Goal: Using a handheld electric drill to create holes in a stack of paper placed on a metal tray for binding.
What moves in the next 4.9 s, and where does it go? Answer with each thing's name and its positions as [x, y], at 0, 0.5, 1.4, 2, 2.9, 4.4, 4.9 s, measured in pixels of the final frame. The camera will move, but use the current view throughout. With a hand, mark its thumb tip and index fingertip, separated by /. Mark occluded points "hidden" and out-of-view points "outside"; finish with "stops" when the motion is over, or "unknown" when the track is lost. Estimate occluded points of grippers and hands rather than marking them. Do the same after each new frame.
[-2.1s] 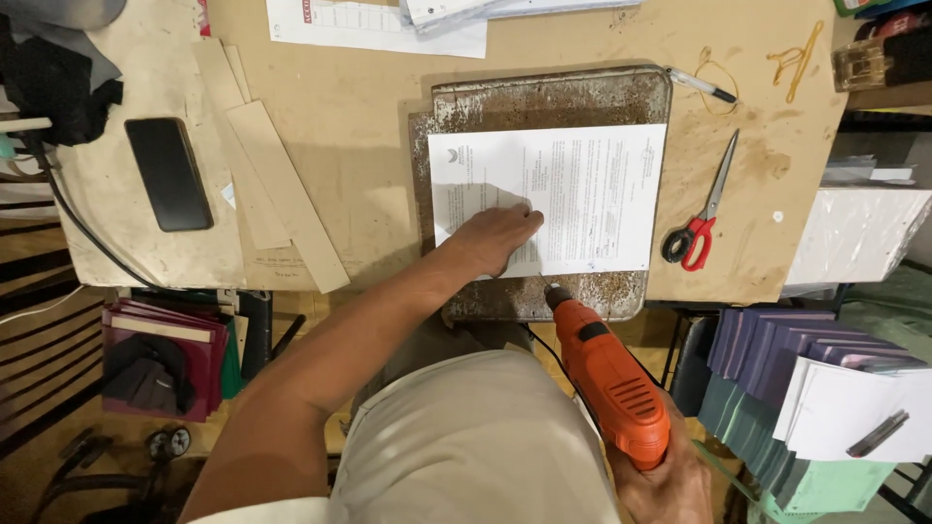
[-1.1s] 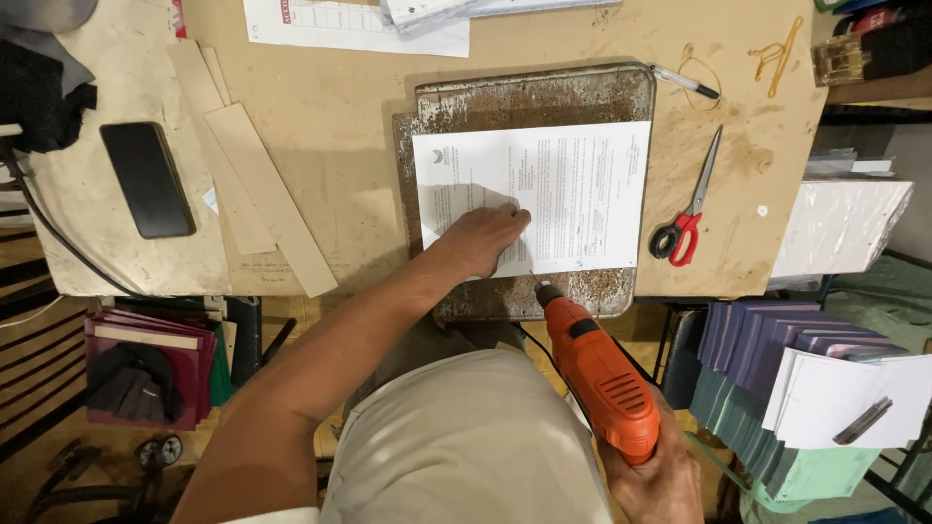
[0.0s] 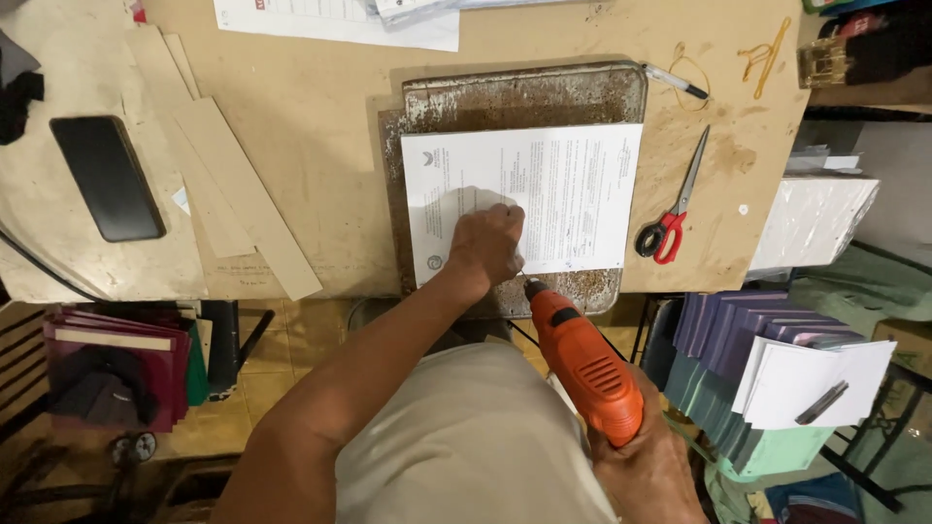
orange electric drill: [585, 364] [580, 356] [570, 342] [570, 349] [563, 405] [537, 389] [530, 380]
left hand: [514, 252]/[511, 232] [513, 254]/[510, 231] [510, 252]/[510, 228] [510, 253]/[508, 231] [442, 249]/[457, 254] [456, 240]/[462, 244] [459, 255]/[464, 247]
right hand: [595, 429]/[616, 359] [590, 420]/[615, 353] [586, 410]/[605, 340] [582, 418]/[604, 346] [550, 477]/[587, 407] [533, 450]/[573, 390] [532, 443]/[563, 380]

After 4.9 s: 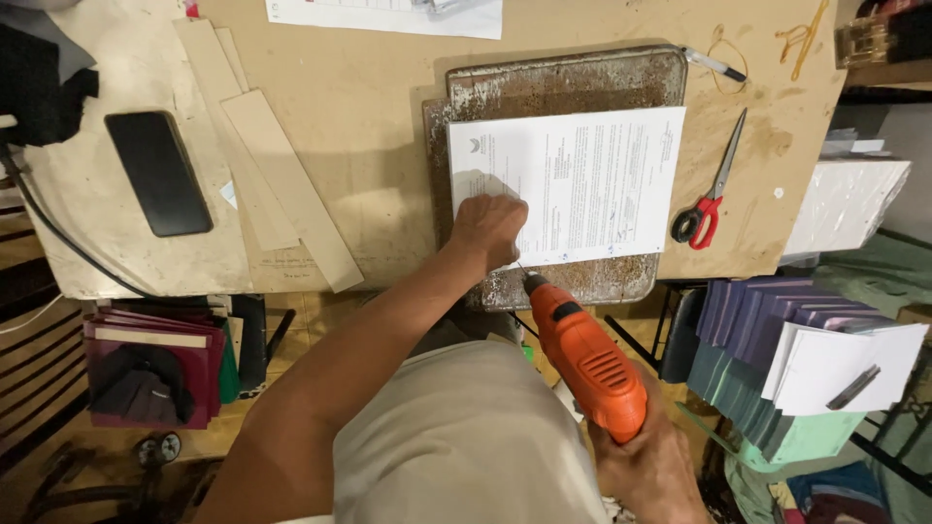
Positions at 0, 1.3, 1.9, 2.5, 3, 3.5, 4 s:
orange electric drill: [588, 360] [566, 335] [565, 333] [637, 381] [819, 223] [782, 182] [781, 185]
stack of printed paper: [565, 186] [563, 187] [564, 187] [560, 191] [573, 199] [569, 197] [595, 202]
left hand: [501, 242]/[506, 234] [501, 234]/[511, 235] [507, 237]/[512, 235] [500, 254]/[514, 225] [512, 239]/[509, 222] [498, 225]/[441, 211] [548, 254]/[523, 212]
right hand: [595, 421]/[620, 359] [581, 399]/[599, 326] [588, 398]/[601, 327] [639, 433]/[679, 385] [837, 248]/[790, 238] [774, 208]/[756, 221] [668, 263]/[689, 228]

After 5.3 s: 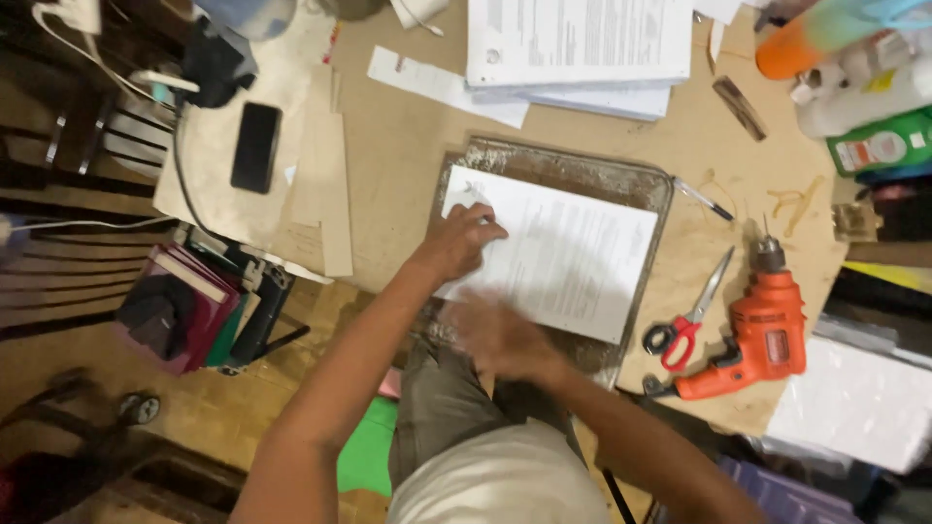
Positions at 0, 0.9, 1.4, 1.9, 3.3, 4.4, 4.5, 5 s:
orange electric drill: [766, 329] [766, 329] [766, 329] [766, 329] [766, 329] [789, 329] [805, 340] [732, 445]
stack of printed paper: [543, 253] [535, 252] [541, 244] [536, 249] [544, 233] stops
left hand: [471, 246]/[501, 241] [521, 322]/[543, 284] [524, 312]/[539, 277] [506, 312]/[542, 282] [513, 287]/[566, 269] [486, 376]/[487, 371] [514, 360]/[526, 350] [568, 354]/[594, 334]
right hand: [449, 356]/[435, 318] [600, 418]/[599, 404] [525, 346]/[539, 321] [520, 345]/[558, 315] [539, 371]/[549, 320] [773, 352]/[766, 346] [782, 363]/[772, 356] [723, 492]/[743, 483]

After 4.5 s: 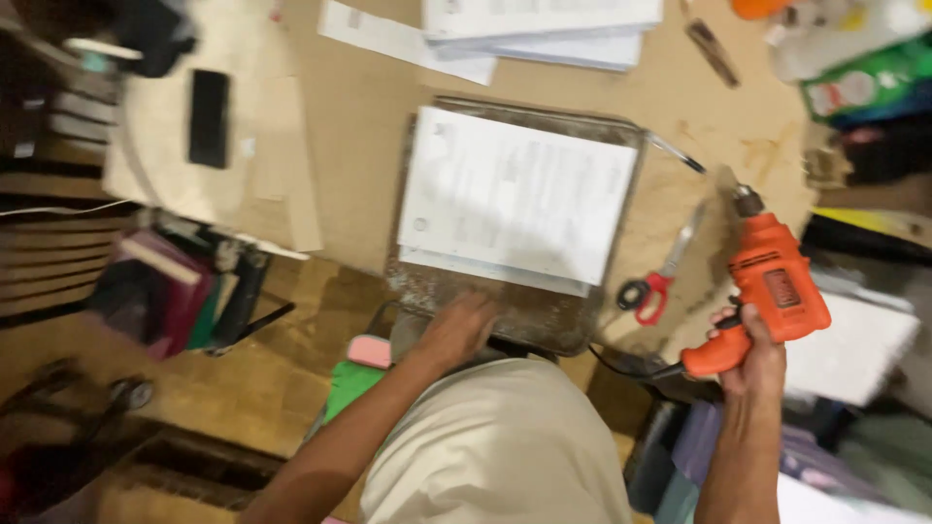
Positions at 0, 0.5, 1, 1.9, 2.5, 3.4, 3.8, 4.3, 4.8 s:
orange electric drill: [770, 284] [697, 388] [677, 371] [623, 333] [635, 353] [576, 324] [570, 328] [572, 336] [540, 322]
left hand: [489, 321]/[501, 311] [543, 312]/[568, 291] [546, 309]/[571, 289] [556, 317]/[573, 288] [516, 316]/[536, 284] [512, 318]/[526, 281] [511, 311]/[524, 280] [481, 302]/[486, 273] [470, 302]/[470, 270]
right hand: [748, 307]/[739, 301] [686, 432]/[706, 422] [668, 412]/[689, 398] [648, 392]/[658, 322] [643, 399]/[674, 347] [591, 378]/[607, 311] [587, 379]/[603, 307] [576, 390]/[607, 324] [550, 376]/[568, 306]

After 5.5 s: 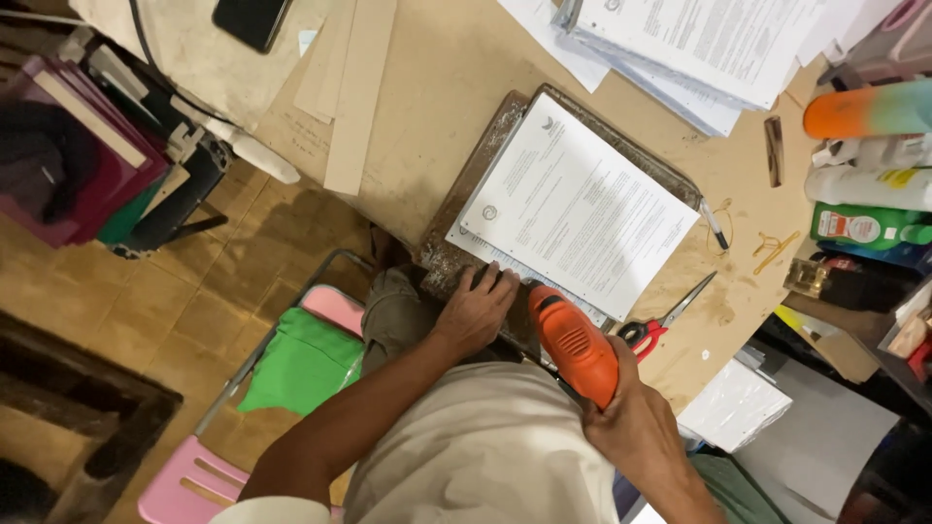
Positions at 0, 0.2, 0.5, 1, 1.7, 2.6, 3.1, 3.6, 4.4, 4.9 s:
orange electric drill: [575, 346] [584, 360] [575, 351] [558, 335] [562, 319] [558, 332] [535, 319] [531, 323] [506, 303] [501, 297]
left hand: [503, 305]/[516, 278] [507, 307]/[518, 280] [479, 299]/[494, 270] [467, 292]/[479, 257] [468, 292]/[479, 257] [466, 292]/[481, 258] [464, 292]/[479, 260] [465, 298]/[479, 261] [456, 301]/[474, 263] [459, 303]/[476, 268]
right hand: [593, 407]/[612, 337] [600, 421]/[623, 347] [594, 411]/[614, 342] [577, 396]/[594, 326] [568, 367]/[607, 317] [571, 391]/[601, 331] [554, 387]/[580, 313] [551, 387]/[575, 315] [521, 361]/[549, 299] [518, 357]/[541, 290]

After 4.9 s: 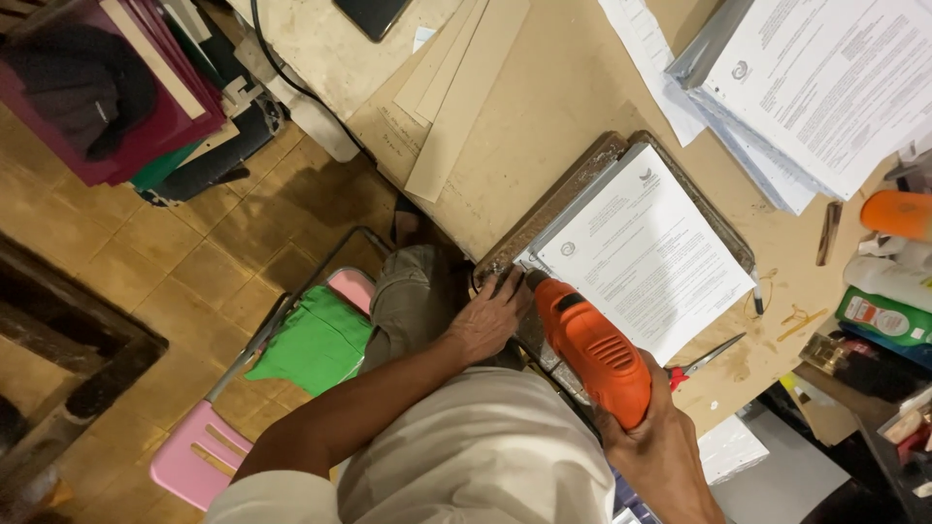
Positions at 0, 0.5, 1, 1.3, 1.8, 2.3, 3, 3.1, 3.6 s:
orange electric drill: [594, 351] [592, 341] [570, 327] [578, 338] [776, 406] [750, 384] [769, 400] stops
left hand: [509, 324]/[532, 293] [513, 322]/[535, 290] [512, 324]/[536, 292] [512, 324]/[540, 294] [498, 315]/[534, 286] [573, 325]/[551, 267] [572, 353]/[586, 328] [543, 335]/[555, 304] [594, 239]/[553, 214]
right hand: [604, 413]/[629, 348] [601, 399]/[627, 341] [590, 392]/[607, 320] [592, 406]/[612, 329] [766, 438]/[730, 420] [738, 395]/[707, 395] [649, 396]/[658, 386] [624, 389]/[630, 378] [691, 327]/[682, 336]

